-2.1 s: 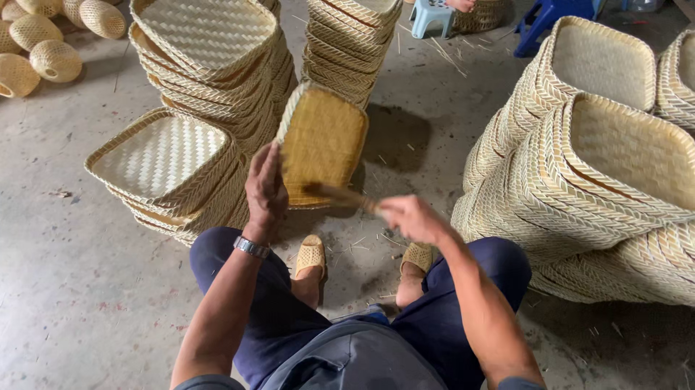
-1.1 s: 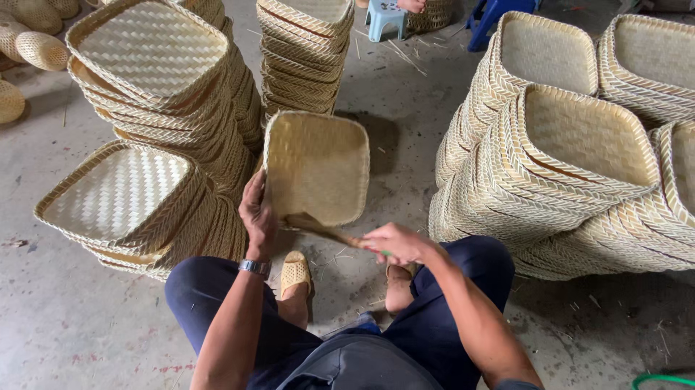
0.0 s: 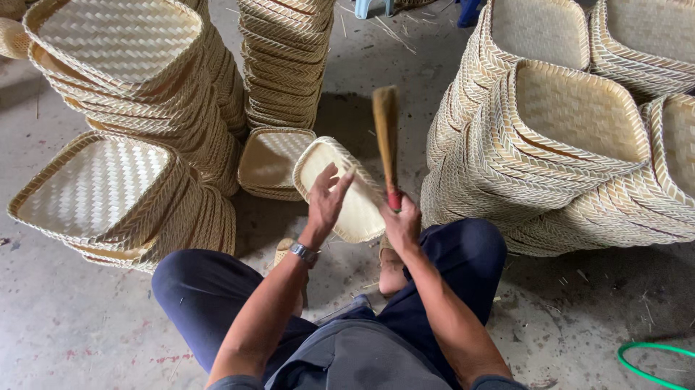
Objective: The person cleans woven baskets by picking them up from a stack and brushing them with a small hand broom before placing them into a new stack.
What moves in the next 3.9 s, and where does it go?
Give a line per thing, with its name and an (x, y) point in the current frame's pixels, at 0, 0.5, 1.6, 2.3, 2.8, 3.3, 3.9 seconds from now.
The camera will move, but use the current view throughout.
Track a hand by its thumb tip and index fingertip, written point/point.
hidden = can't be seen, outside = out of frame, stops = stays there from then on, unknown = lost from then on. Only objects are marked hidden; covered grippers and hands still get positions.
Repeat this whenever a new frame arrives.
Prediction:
small straw hand broom with red handle: (388, 146) (380, 167) (316, 184) (323, 207) (358, 170) (425, 121) (571, 70)
square woven bamboo basket: (343, 193) (334, 191) (320, 168) (292, 147) (315, 165) (360, 159) (487, 85)
left hand: (348, 175)/(335, 165) (324, 186)/(323, 173) (290, 176)/(288, 159) (270, 164)/(263, 149) (293, 167)/(293, 155) (371, 229)/(389, 206) (414, 215)/(447, 200)
right hand: (379, 202)/(386, 199) (417, 196)/(419, 185) (361, 208)/(355, 198) (365, 226)/(358, 225) (379, 214)/(384, 194) (421, 180)/(427, 189) (568, 137)/(569, 146)

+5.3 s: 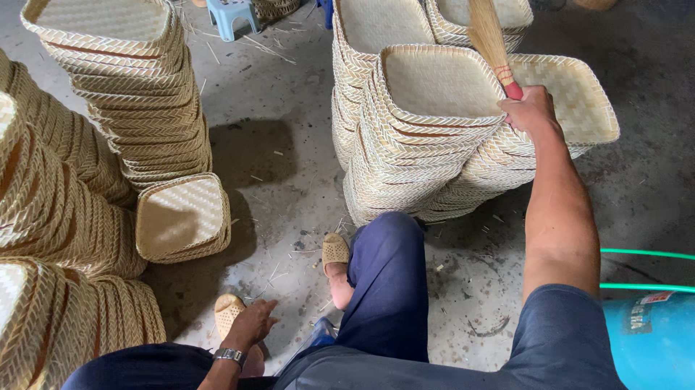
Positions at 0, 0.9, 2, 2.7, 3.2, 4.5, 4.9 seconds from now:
small straw hand broom with red handle: (492, 46) (437, 52) (378, 72) (334, 40) (337, 50) (246, 242) (269, 241)
square woven bamboo basket: (442, 85) (431, 83) (425, 34) (360, 15) stops
square woven bamboo basket: (9, 298) (9, 298) (9, 298) (9, 298) (9, 298) (9, 298) outside
left hand: (275, 321)/(275, 304) (279, 320)/(277, 303) (278, 319)/(278, 302) (286, 313)/(285, 298) (286, 312)/(284, 296) outside outside
right hand: (500, 105)/(506, 106) (465, 111)/(474, 104) (450, 76)/(448, 72) (386, 51)/(389, 44) (394, 60)/(391, 53) (290, 243)/(291, 232) (303, 241)/(305, 228)

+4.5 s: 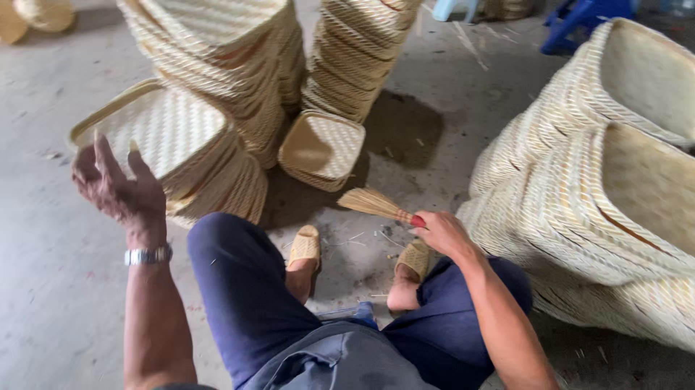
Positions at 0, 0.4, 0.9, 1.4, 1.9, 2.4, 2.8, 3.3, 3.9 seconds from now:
small straw hand broom with red handle: (378, 206) (390, 216) (393, 218) (356, 97) (378, 130) (396, 135) (479, 136) (450, 148) (408, 167)
square woven bamboo basket: (152, 130) (178, 132) (165, 133) (290, 118) (349, 151) (368, 170) (347, 179) (361, 204) (359, 194)
left hand: (136, 164)/(103, 145) (134, 173)/(113, 184) (98, 164)/(95, 165) (212, 142)/(208, 125) (313, 170)/(309, 153) (328, 172)/(328, 157) (310, 167)/(313, 154) (363, 175)/(356, 163) (357, 191)/(363, 181)
right hand: (413, 231)/(418, 223) (421, 236)/(427, 226) (423, 238)/(432, 231) (388, 161)/(390, 143) (400, 167)/(395, 165) (410, 185)/(406, 182) (463, 191)/(472, 196) (419, 206)/(428, 201) (449, 218)/(455, 198)

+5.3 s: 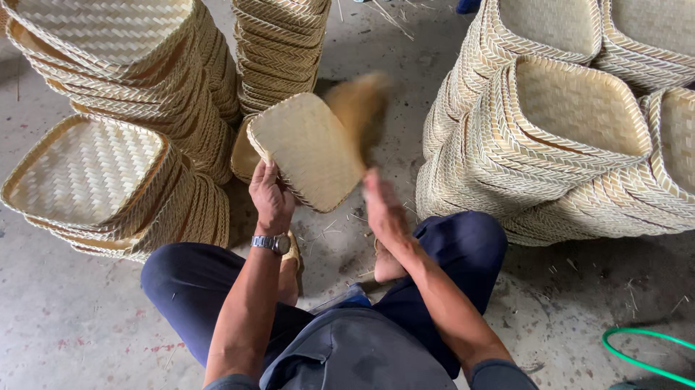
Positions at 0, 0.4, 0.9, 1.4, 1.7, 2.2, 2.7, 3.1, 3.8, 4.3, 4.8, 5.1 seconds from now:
small straw hand broom with red handle: (362, 119) (416, 128) (394, 105) (553, 29) (641, 7) (613, 2) (613, 4) outside (492, 44) (504, 11) (360, 149) (348, 184)
square woven bamboo basket: (306, 151) (304, 156) (348, 124) (488, 26) outside outside (543, 7) outside stops
square woven bamboo basket: (85, 171) (85, 171) (85, 171) (85, 171) (85, 171) (85, 171) (85, 171) (85, 171) (85, 171) (85, 171) (85, 171) (115, 168)
left hand: (270, 161)/(274, 151) (314, 184)/(316, 174) (364, 208)/(378, 185) (339, 225)/(354, 207) (307, 256)/(311, 242) (315, 262)/(317, 245) (319, 261)/(321, 243) (326, 257)/(327, 241) (331, 257)/(331, 239) (332, 248)/(333, 230) (202, 170)/(179, 153) (83, 201)/(39, 210)
right hand: (380, 188)/(384, 168) (389, 185)/(394, 184) (408, 167)/(419, 174) (535, 71)/(542, 78) (608, 37)/(617, 48) (591, 45)/(606, 48) (588, 47)/(605, 54) (575, 38)/(588, 37) (540, 67)/(538, 65) (545, 49)/(548, 43) (395, 182)/(403, 174) (384, 208)/(389, 195)

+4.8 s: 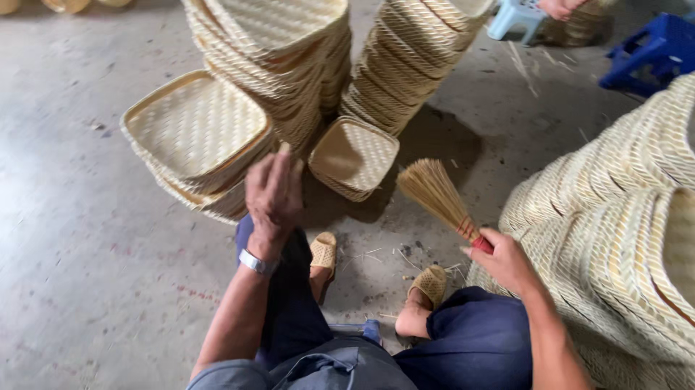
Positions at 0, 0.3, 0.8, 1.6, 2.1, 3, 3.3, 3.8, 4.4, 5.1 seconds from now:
small straw hand broom with red handle: (442, 203) (414, 229) (416, 237) (374, 212) (363, 207) (392, 217) (480, 175) (426, 192) (484, 199) (448, 168)
square woven bamboo basket: (197, 125) (208, 125) (201, 123) (370, 126) (392, 146) (399, 216) (393, 219) (396, 216) (379, 201) (381, 191)
left hand: (293, 173)/(282, 152) (177, 152)/(141, 147) (155, 149)/(151, 150) (316, 156)/(316, 135) (341, 172)/(345, 154) (370, 191)/(375, 177) (366, 186)/(377, 175) (419, 208)/(415, 210) (364, 200)/(374, 186) (346, 172)/(357, 157)
right hand: (466, 251)/(476, 245) (441, 270)/(451, 258) (443, 270)/(453, 263) (406, 225)/(403, 223) (401, 231)/(391, 227) (441, 244)/(441, 221) (463, 230)/(471, 230) (414, 243)/(427, 239) (490, 230)/(490, 229) (476, 218)/(473, 206)

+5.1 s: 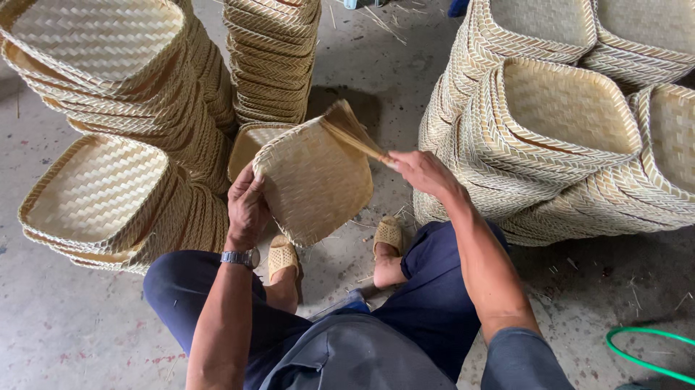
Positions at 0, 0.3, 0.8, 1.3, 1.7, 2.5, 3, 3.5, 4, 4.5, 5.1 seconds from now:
small straw hand broom with red handle: (354, 134) (287, 216) (382, 136) (356, 172) (400, 135) (632, 230) (596, 294) (554, 283) (557, 279) (418, 200) (342, 209)
square woven bamboo basket: (313, 181) (291, 156) (327, 157) (363, 144) (427, 125) (604, 94) (584, 120) (572, 122) (585, 127) (570, 118) hidden
left hand: (259, 174)/(264, 157) (260, 173)/(260, 167) (308, 193)/(308, 176) (368, 220)/(384, 199) (381, 193)/(392, 171) (523, 148)/(532, 143) (536, 159)/(539, 152) (531, 158)/(528, 154) (538, 162)/(557, 145) (226, 171)/(223, 156) (99, 229)/(63, 241)
right hand: (395, 168)/(390, 159) (340, 241)/(327, 235) (385, 194)/(393, 197) (397, 216)/(396, 199) (433, 195)/(446, 175) (541, 243)/(550, 241) (526, 303)/(534, 301) (502, 301)/(505, 302) (502, 299)/(507, 299) (426, 247)/(437, 233) (367, 247)/(376, 235)

